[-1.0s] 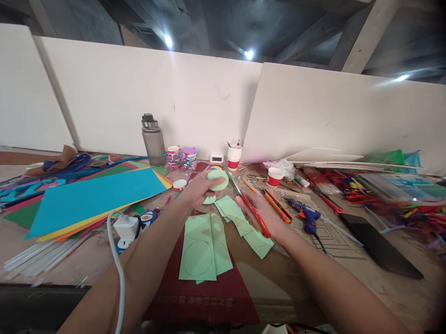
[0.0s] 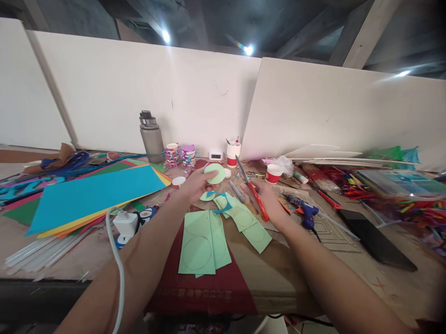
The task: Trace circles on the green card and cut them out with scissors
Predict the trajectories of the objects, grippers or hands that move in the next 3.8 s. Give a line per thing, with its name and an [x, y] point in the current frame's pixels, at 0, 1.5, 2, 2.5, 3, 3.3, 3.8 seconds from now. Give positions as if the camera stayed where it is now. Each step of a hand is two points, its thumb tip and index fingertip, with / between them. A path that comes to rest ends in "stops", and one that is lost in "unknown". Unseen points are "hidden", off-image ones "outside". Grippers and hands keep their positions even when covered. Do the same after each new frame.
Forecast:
red-handled scissors: [252, 188] [248, 198] [248, 198] [249, 198] [249, 198] [249, 199] [255, 196]
light green card circle: [215, 173] [220, 183] [221, 182] [220, 183] [220, 183] [220, 183] [206, 172]
left hand: [223, 174]/[221, 172] [230, 185]/[227, 178] [230, 186]/[227, 178] [229, 185]/[227, 179] [229, 186]/[226, 180] [230, 185]/[226, 181] [210, 169]/[208, 167]
right hand: [240, 187]/[244, 193] [234, 195]/[237, 199] [233, 195]/[238, 200] [233, 195]/[242, 202] [233, 195]/[241, 202] [233, 195]/[240, 204] [253, 192]/[257, 192]

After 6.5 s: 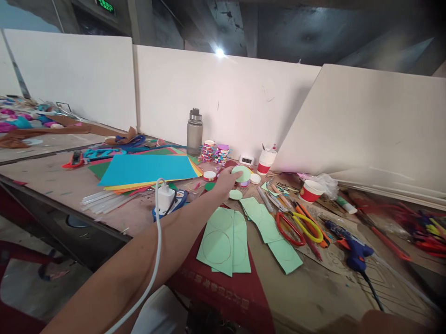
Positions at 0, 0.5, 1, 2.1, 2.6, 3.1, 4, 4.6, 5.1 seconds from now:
light green card circle: [241, 173] [231, 164] [226, 161] [241, 176] [235, 193] stops
green card with traced circles: [217, 240] [217, 240] [217, 240] [217, 240] [217, 240] [218, 239] [272, 177] [249, 166] [247, 165]
left hand: [244, 172]/[242, 172] [231, 161]/[232, 161] [224, 158]/[225, 153] [239, 176]/[240, 170] [233, 166]/[236, 163] [227, 161]/[228, 157] unknown

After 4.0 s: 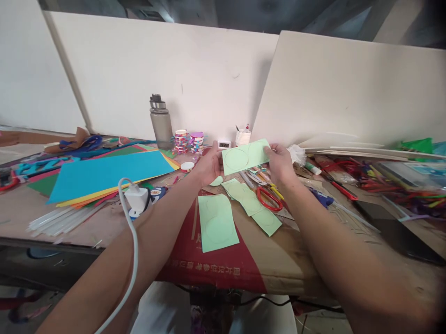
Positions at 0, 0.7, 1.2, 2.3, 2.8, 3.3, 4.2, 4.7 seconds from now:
red-handled scissors: [265, 195] [265, 195] [262, 194] [262, 178] [255, 175] [256, 175] [253, 176] [256, 179]
green card with traced circles: [245, 157] [222, 151] [221, 151] [219, 148] [227, 152] [228, 152] [230, 156] [231, 162]
right hand: [263, 147]/[263, 148] [254, 169]/[255, 170] [267, 194]/[264, 178] [244, 174]/[248, 180] [240, 175]/[247, 184] [239, 176]/[249, 185] [240, 175]/[251, 187] [243, 176]/[254, 188]

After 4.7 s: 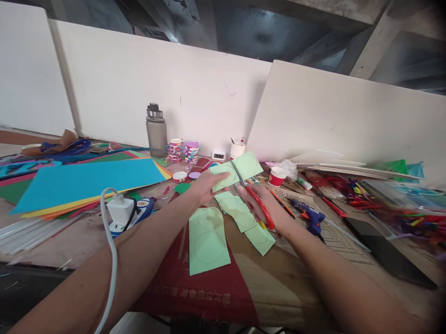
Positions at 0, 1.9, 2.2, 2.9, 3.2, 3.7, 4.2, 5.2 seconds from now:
red-handled scissors: [252, 195] [258, 188] [266, 177] [255, 183] stops
green card with traced circles: [226, 174] [209, 221] stops
green card square with traced circle: [247, 166] [243, 189] [239, 182] [229, 158] [234, 163] [234, 163] [234, 162] [236, 166]
left hand: [234, 174]/[232, 170] [243, 187]/[236, 185] unknown
right hand: [238, 190]/[248, 202] [257, 188]/[253, 179] [259, 181]/[258, 170] [244, 181]/[243, 177] [247, 180]/[250, 193] [247, 179]/[251, 191] unknown

